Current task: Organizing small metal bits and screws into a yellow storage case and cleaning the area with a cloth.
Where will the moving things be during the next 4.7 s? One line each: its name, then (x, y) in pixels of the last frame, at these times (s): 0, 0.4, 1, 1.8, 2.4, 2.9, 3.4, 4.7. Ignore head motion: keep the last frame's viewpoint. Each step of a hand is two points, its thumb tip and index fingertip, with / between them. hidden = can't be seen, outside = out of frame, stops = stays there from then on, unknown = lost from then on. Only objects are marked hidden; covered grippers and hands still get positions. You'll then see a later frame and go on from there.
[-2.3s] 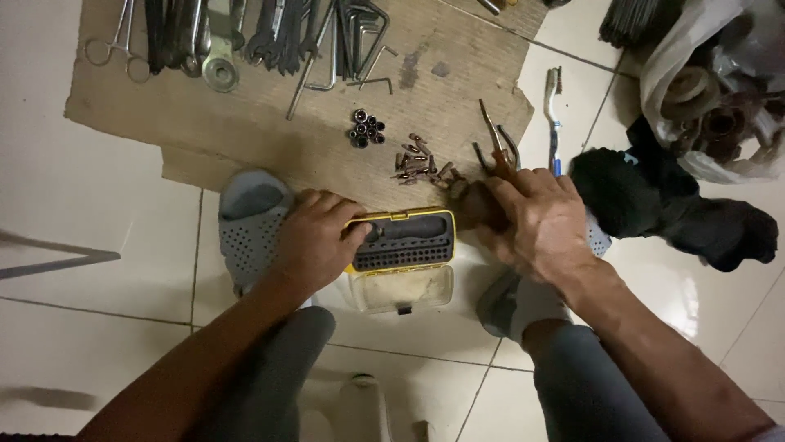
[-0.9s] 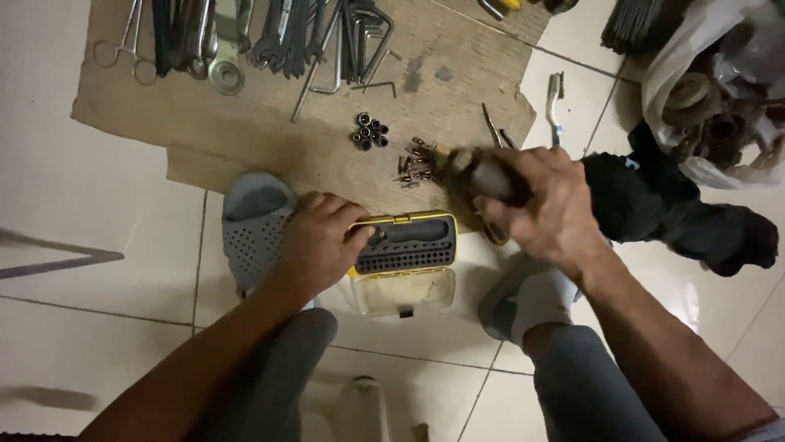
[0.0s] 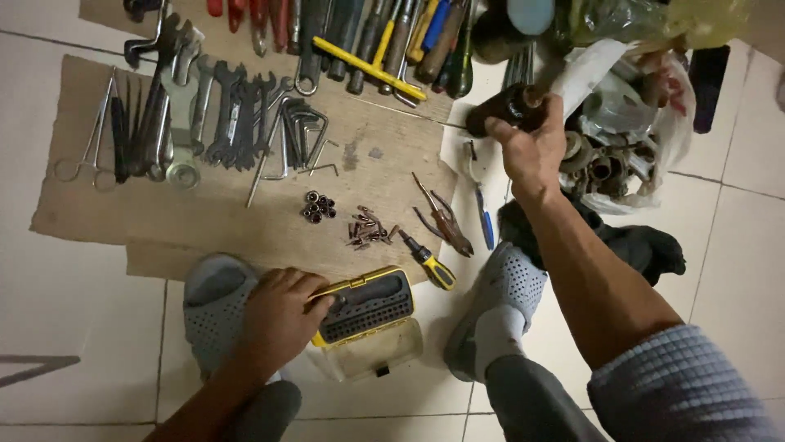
pile of small metal bits: (367, 228) (367, 228) (367, 228) (359, 226) stops
left hand: (330, 298)/(326, 282) (331, 298)/(324, 282) (330, 299)/(323, 283) (358, 262)/(343, 233) (347, 261)/(339, 232) (344, 267)/(335, 235) (343, 270)/(332, 229) (347, 247)/(348, 226)
right hand: (491, 115)/(527, 90) (481, 142)/(524, 121) (393, 234)/(393, 228) (369, 259)/(360, 197) (380, 239)/(370, 217) (359, 247)/(345, 210) (370, 236)/(358, 215) (368, 240)/(361, 217)

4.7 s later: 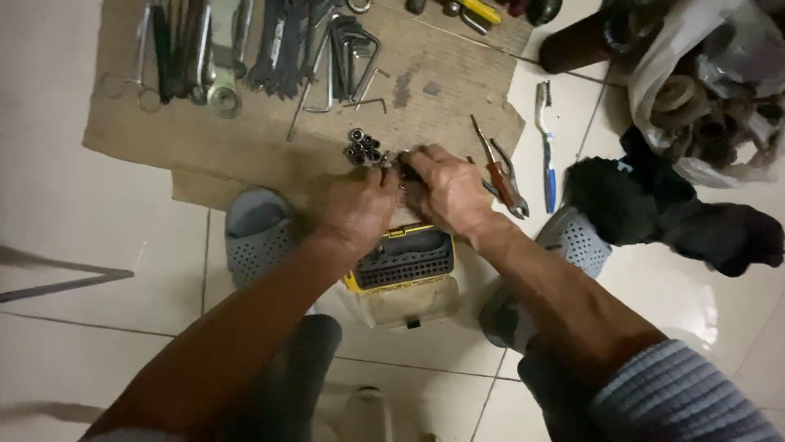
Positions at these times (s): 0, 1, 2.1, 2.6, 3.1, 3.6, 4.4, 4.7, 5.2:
pile of small metal bits: (400, 169) (383, 182) (394, 178) (391, 175) (391, 170) (396, 177) (390, 170) (382, 169) (382, 169)
left hand: (388, 195)/(392, 172) (384, 211)/(364, 188) (378, 208)/(367, 181) (390, 193)/(382, 178) (393, 190)/(375, 185) (396, 199)/(386, 178) (383, 189)/(370, 182) (386, 183)/(375, 178) (379, 184)/(377, 170)
right hand: (412, 189)/(407, 163) (398, 192)/(389, 172) (410, 202)/(408, 159) (406, 187)/(404, 167) (405, 189)/(414, 180) (405, 195)/(394, 154) (422, 200)/(415, 167) (398, 183)/(398, 170) (394, 181)/(397, 157)

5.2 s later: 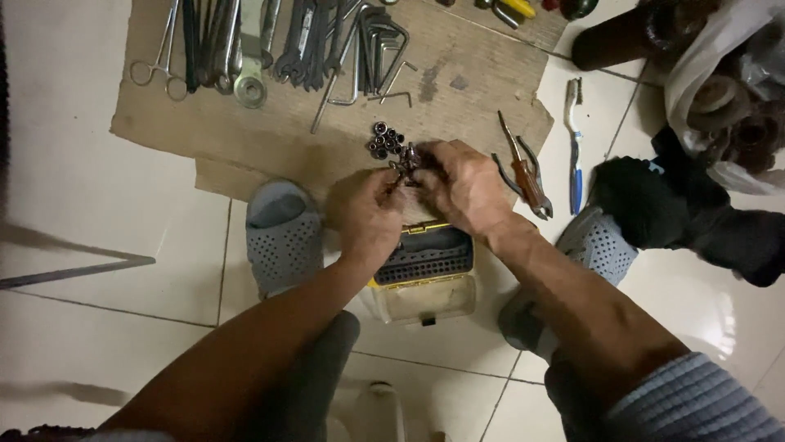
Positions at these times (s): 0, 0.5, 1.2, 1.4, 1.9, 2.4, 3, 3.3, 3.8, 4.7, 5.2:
pile of small metal bits: (407, 165) (414, 162) (398, 153) stops
black cloth: (635, 200) (635, 200) (635, 200) (635, 200) (635, 200) (635, 200) (635, 200) (635, 200) (668, 193) outside outside
left hand: (404, 181)/(402, 166) (402, 188)/(386, 164) (387, 165)/(375, 118) (390, 173)/(374, 117) (392, 179)/(354, 109) (396, 179)/(355, 116) (388, 175)/(356, 155) (392, 194)/(374, 175) (425, 180)/(419, 171) outside/(756, 249) (784, 279)/(727, 290)
right hand: (418, 178)/(422, 153) (425, 187)/(433, 155) (411, 178)/(415, 137) (404, 177)/(412, 135) (408, 178)/(417, 145) (491, 167)/(493, 146) (545, 134)/(544, 120) (538, 170)/(543, 155) (636, 208)/(669, 187) outside (776, 258)/(775, 260)

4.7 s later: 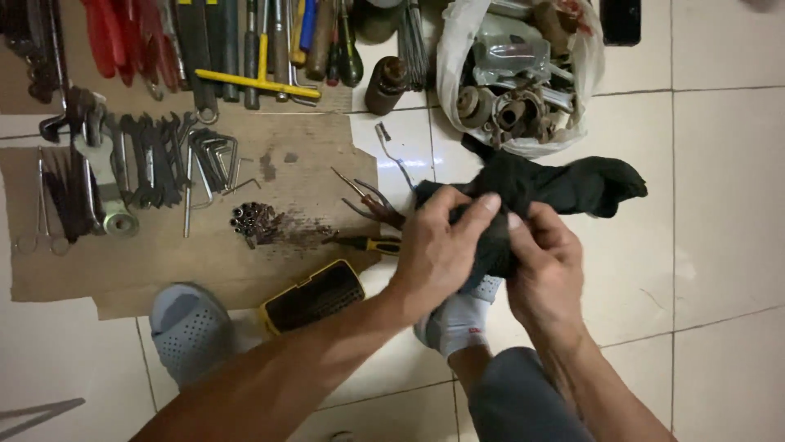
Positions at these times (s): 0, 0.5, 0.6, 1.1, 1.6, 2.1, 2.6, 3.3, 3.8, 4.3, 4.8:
black cloth: (493, 221) (461, 245) (450, 244) (423, 232) (396, 225) (406, 220) (395, 238) (342, 263) stops
yellow and black stubby screwdriver: (372, 244) (372, 244) (372, 244) (372, 244) (372, 244) (347, 243) (353, 251) (305, 264) (300, 294) (257, 274) (254, 284)
small metal screwdriver bit: hidden hidden hidden hidden hidden hidden hidden hidden (347, 280) (377, 226) (355, 227)
left hand: (492, 197)/(480, 205) (470, 223)/(466, 241) (472, 238)/(463, 236) (328, 247)/(307, 268) (292, 287)/(285, 274) (304, 259)/(297, 249) (333, 244)/(330, 243) (336, 273)/(333, 252) (330, 297)/(330, 275) (277, 279)/(268, 264) (284, 279)/(271, 260)
right hand: (512, 215)/(506, 209) (496, 206)/(498, 207) (505, 207)/(502, 197) (449, 214)/(457, 194) (372, 257)/(358, 233) (378, 251)/(362, 231) (361, 281)/(364, 243) (327, 245)/(344, 251) (341, 276)/(342, 288) (371, 224)/(366, 217) (346, 236)/(348, 219)

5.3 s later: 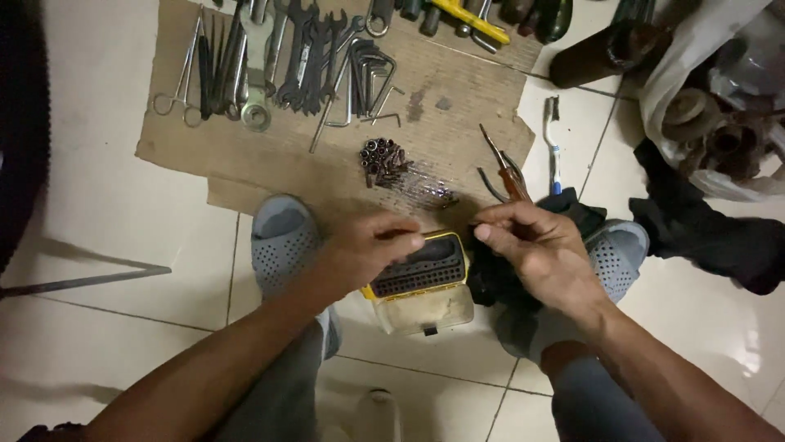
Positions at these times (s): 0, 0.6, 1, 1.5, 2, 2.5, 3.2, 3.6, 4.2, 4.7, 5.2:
yellow and black stubby screwdriver: (372, 234) (349, 239) (349, 239) (349, 239) (349, 239) (349, 239) (349, 239) (349, 239) (349, 239) (349, 239) (366, 235)
small metal screwdriver bit: (473, 225) (464, 222) (463, 221) (362, 188) (345, 162) stops
left hand: (422, 237)/(418, 224) (454, 228)/(459, 218) (456, 225)/(452, 215) (368, 197)/(359, 188) (342, 161)/(341, 157) (335, 166)/(335, 163) (333, 167)/(325, 159) (353, 198)/(347, 194) (333, 166)/(327, 170) (360, 215)/(352, 212) (373, 246)/(368, 224)
right hand: (476, 231)/(477, 215) (465, 229)/(472, 217) (466, 227)/(468, 218) (471, 208)/(480, 209) (451, 207)/(448, 198) (442, 191)/(448, 185) (432, 189)/(433, 192) (435, 201)/(439, 194) (420, 196)/(428, 193) (419, 186)/(431, 185) (411, 181)/(423, 175)

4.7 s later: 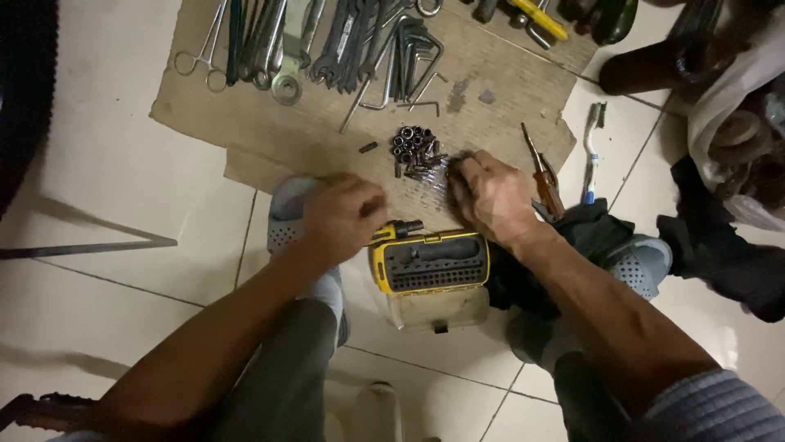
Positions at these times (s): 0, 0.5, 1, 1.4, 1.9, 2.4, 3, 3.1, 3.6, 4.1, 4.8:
black cloth: (552, 255) (552, 255) (537, 257) (564, 259) (591, 254) (629, 264) (644, 239) (695, 218) (662, 256) (608, 265) (571, 280)
yellow and black stubby screwdriver: (391, 231) (392, 227) (392, 226) (372, 232) stops
left hand: (388, 207)/(378, 202) (397, 240)/(393, 217) (398, 235)/(394, 216) (479, 250)/(473, 240) (583, 247)/(560, 269) (644, 246)/(608, 261) (628, 207)/(642, 230) (631, 196)/(658, 222) (658, 242)/(637, 243) (590, 252)/(572, 261) (544, 240)/(533, 236)
right hand: (450, 181)/(463, 182) (442, 176)/(455, 171) (506, 268)/(528, 232) (575, 280)/(577, 267) (610, 286)/(612, 258) (636, 258)/(644, 246) (651, 247)/(666, 229) (697, 232)/(717, 218) (658, 254)/(663, 254) (610, 274)/(620, 277) (554, 217)/(571, 218)

